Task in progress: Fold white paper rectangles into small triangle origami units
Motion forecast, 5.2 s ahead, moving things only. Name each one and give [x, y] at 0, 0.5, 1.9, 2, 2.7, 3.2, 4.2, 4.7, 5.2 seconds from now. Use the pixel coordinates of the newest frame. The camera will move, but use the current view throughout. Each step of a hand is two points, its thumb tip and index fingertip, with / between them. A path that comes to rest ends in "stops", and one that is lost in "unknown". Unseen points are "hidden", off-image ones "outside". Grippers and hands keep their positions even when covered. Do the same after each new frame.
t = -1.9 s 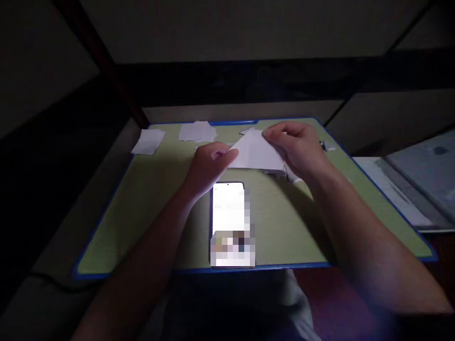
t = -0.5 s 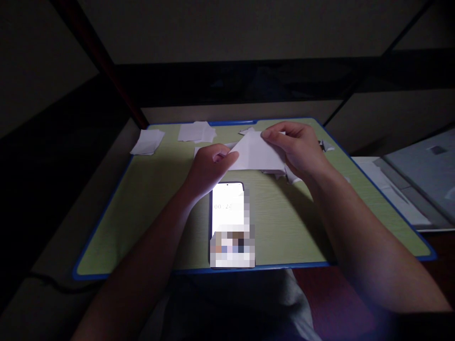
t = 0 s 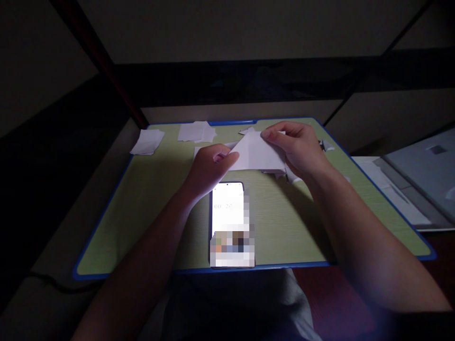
partly folded white paper: [254, 152] [253, 152] [252, 149] [252, 151] [243, 161] [243, 159] [239, 157] stops
left hand: [235, 156]/[228, 167] [235, 157]/[227, 168] [237, 155]/[234, 165] [238, 154]/[235, 164] [231, 148]/[227, 162] [230, 148]/[229, 160] [227, 146]/[223, 159] stops
right hand: [262, 135]/[264, 138] [261, 135]/[263, 138] [260, 132]/[262, 137] [259, 133]/[261, 139] [252, 137]/[252, 148] [256, 133]/[253, 148] unknown

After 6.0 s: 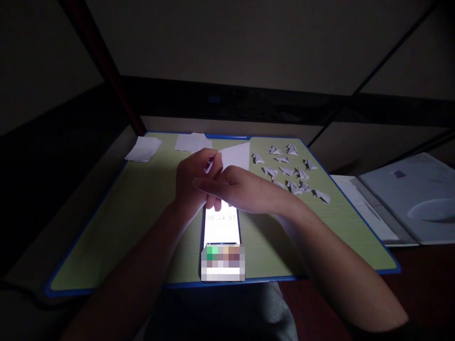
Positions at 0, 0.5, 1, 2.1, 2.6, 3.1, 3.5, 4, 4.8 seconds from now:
right hand: [190, 183]/[212, 213] [200, 171]/[215, 199] [249, 147]/[250, 157] [249, 154]/[252, 160] [249, 154]/[250, 159] [248, 154]/[250, 159] [248, 154]/[250, 159] [249, 153]/[251, 158] [249, 153]/[245, 144]

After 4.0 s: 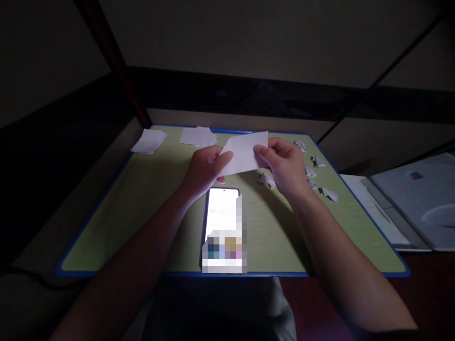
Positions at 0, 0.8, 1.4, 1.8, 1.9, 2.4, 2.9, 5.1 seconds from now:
right hand: [254, 147]/[256, 153] [254, 147]/[251, 138] [250, 151]/[244, 141] [257, 147]/[242, 145] [269, 138]/[242, 142] [258, 146]/[244, 143] [247, 153]/[244, 147] [254, 148]/[246, 143]

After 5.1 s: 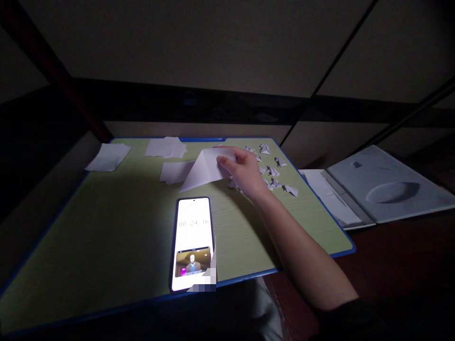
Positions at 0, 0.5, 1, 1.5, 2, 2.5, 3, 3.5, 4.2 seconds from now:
partly folded white paper: [209, 168] [208, 167] [211, 165] [206, 165] [204, 172] [202, 173] stops
right hand: [218, 157]/[211, 152] [218, 158]/[213, 154] [220, 156]/[216, 151] [219, 157]/[216, 152] [214, 163]/[209, 157] [211, 165]/[206, 160] [209, 166]/[205, 164] [207, 165]/[207, 167] [206, 166]/[203, 163]

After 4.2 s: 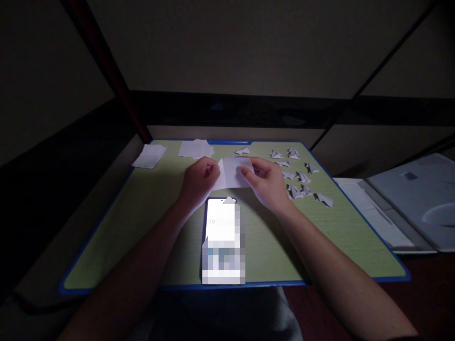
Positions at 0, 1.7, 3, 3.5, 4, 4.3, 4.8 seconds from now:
right hand: [238, 167]/[234, 164] [246, 156]/[245, 165] [244, 158]/[242, 167] [244, 159]/[243, 166] [246, 157]/[246, 166] [248, 156]/[248, 167] [240, 164]/[244, 174]

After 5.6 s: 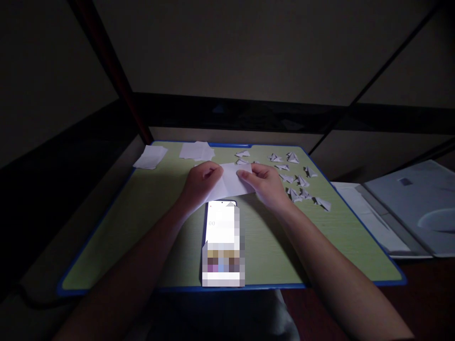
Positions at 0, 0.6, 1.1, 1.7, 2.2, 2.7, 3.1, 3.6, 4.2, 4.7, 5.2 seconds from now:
right hand: [237, 173]/[240, 180] [238, 173]/[239, 178] [237, 171]/[238, 177] [238, 171]/[239, 177] [238, 171]/[238, 177] [238, 171]/[238, 176] [238, 171]/[238, 176] [240, 171]/[238, 175] [240, 170]/[238, 173] [241, 169]/[238, 168] [237, 174]/[231, 167]

